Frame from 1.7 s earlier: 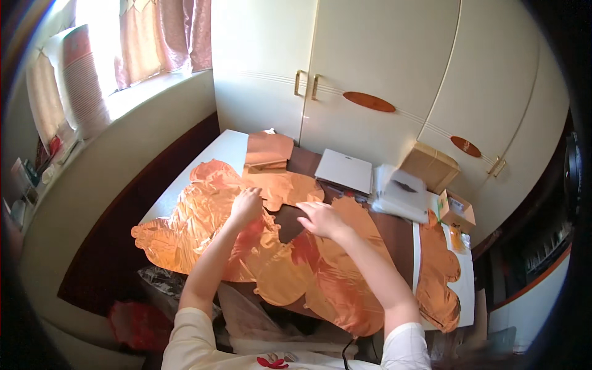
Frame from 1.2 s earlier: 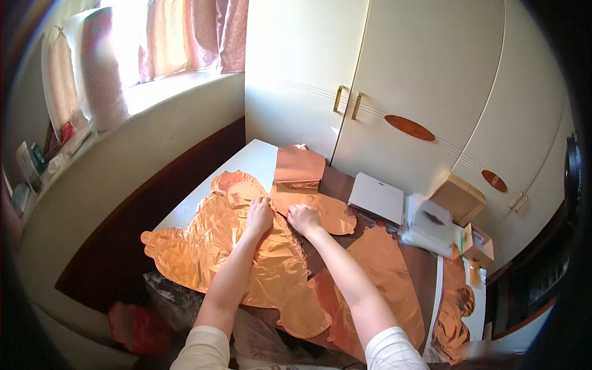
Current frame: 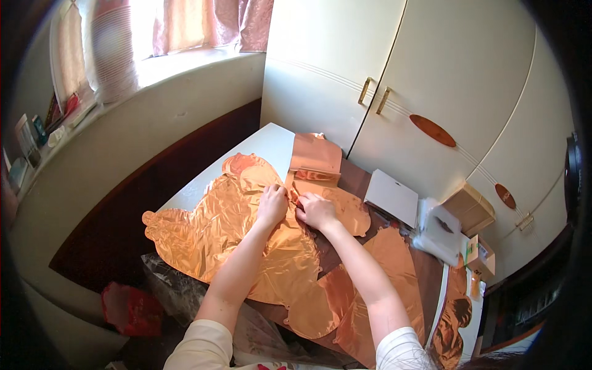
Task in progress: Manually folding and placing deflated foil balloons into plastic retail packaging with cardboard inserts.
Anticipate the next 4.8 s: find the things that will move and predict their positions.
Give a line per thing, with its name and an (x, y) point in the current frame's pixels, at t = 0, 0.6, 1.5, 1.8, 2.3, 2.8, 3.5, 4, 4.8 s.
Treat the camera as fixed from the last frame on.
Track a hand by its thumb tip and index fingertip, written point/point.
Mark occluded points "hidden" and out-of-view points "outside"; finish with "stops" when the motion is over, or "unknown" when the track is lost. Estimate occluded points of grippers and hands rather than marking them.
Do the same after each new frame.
long copper foil balloon: (319, 192) (319, 191) (321, 185) (356, 142) (456, 112) (477, 204) (440, 276) (371, 300) (376, 299)
left hand: (284, 196)/(284, 192) (285, 197)/(285, 187) (303, 210)/(305, 200) (306, 211)/(307, 202) (304, 210)/(306, 198) (299, 193)/(303, 187) (397, 252)/(401, 277) (371, 283)/(368, 268) (366, 263)/(370, 247)
right hand: (302, 204)/(302, 202) (304, 198)/(307, 197) (320, 184)/(326, 179) (380, 135)/(384, 129) (491, 94)/(494, 88) (522, 189)/(520, 180) (476, 273)/(478, 268) (358, 367)/(359, 359) (384, 333)/(387, 324)

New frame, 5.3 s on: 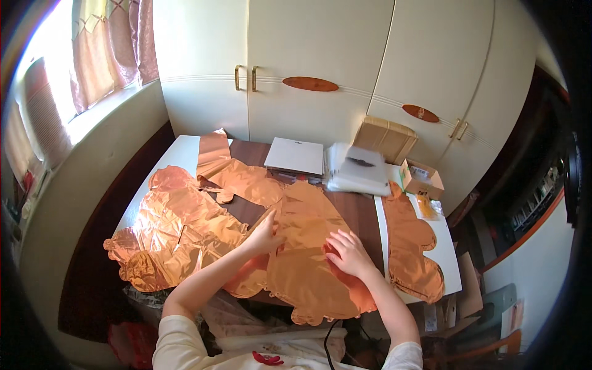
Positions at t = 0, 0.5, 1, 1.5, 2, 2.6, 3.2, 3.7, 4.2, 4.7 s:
left hand: (283, 237)/(274, 210) (274, 276)/(276, 258) (274, 279)/(277, 261) (275, 235)/(278, 222) (277, 241)/(277, 222) (281, 252)/(279, 229) (277, 271)/(277, 234) (277, 273)/(277, 235) (276, 280)/(276, 251) (277, 281)/(273, 256)
right hand: (329, 255)/(330, 239) (333, 274)/(338, 255) (329, 263)/(332, 249) (327, 205)/(328, 198) (322, 208)/(324, 199) (317, 234)/(322, 217) (308, 238)/(315, 214) (306, 236)/(315, 214) unknown

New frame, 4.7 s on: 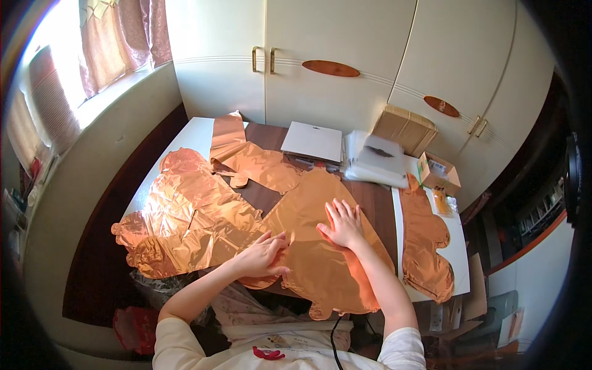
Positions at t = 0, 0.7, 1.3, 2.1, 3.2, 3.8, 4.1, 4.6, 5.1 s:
left hand: (288, 272)/(285, 245) (290, 265)/(291, 247) (296, 238)/(293, 213) (297, 236)/(295, 213) (314, 246)/(324, 219) (312, 247)/(322, 218) (316, 246)/(326, 216) (315, 247)/(325, 225) (313, 241)/(322, 220)

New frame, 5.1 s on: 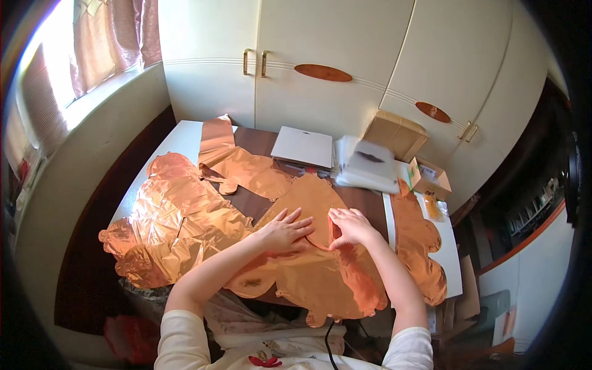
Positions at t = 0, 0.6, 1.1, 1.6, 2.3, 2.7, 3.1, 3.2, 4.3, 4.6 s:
long copper foil balloon: (237, 166) (238, 165) (235, 161) (218, 139) stops
left hand: (305, 248)/(313, 227) (247, 193)/(262, 180) (249, 175)/(251, 174) (205, 118)/(196, 107) (292, 213)/(295, 205) (327, 250)/(333, 238) (313, 270)/(328, 242) unknown

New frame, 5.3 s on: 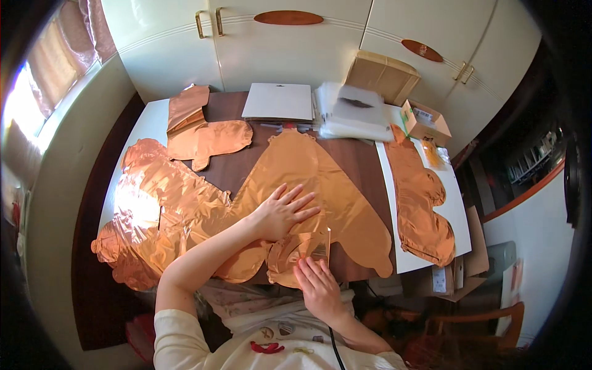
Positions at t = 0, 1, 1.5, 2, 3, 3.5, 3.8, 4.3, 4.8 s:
left hand: (294, 228)/(319, 207) (300, 247)/(318, 206) (296, 251)/(317, 207) (293, 251)/(318, 206) (295, 251)/(318, 206) (294, 251)/(318, 205) (294, 250)/(319, 205) (296, 252)/(319, 205) (296, 255)/(317, 209)
right hand: (301, 282)/(298, 266) (301, 285)/(297, 271) (319, 269)/(322, 250) (318, 280)/(326, 233) (330, 287)/(324, 283) (325, 269)/(326, 261) (323, 266)/(327, 238) (328, 261)/(334, 227) (347, 251)/(350, 225)

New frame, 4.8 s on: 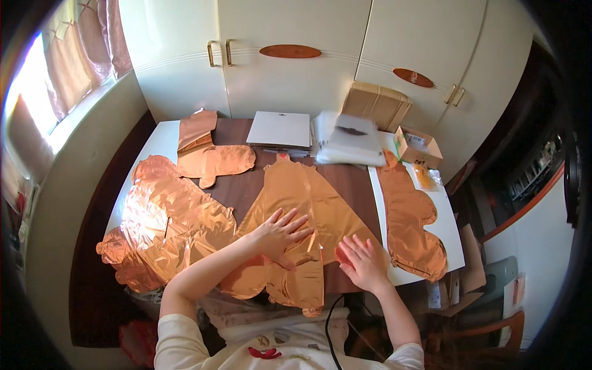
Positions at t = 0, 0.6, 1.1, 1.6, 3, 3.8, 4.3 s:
left hand: (292, 269)/(312, 227) (297, 269)/(315, 227) (298, 267)/(313, 226) (325, 229)/(317, 204) (305, 219)/(306, 196) (323, 187)/(318, 178) (333, 235)/(326, 200)
right hand: (340, 267)/(342, 243) (364, 249)/(376, 240) (370, 249)/(376, 236) (318, 261)/(322, 249) (340, 262)/(329, 256) stops

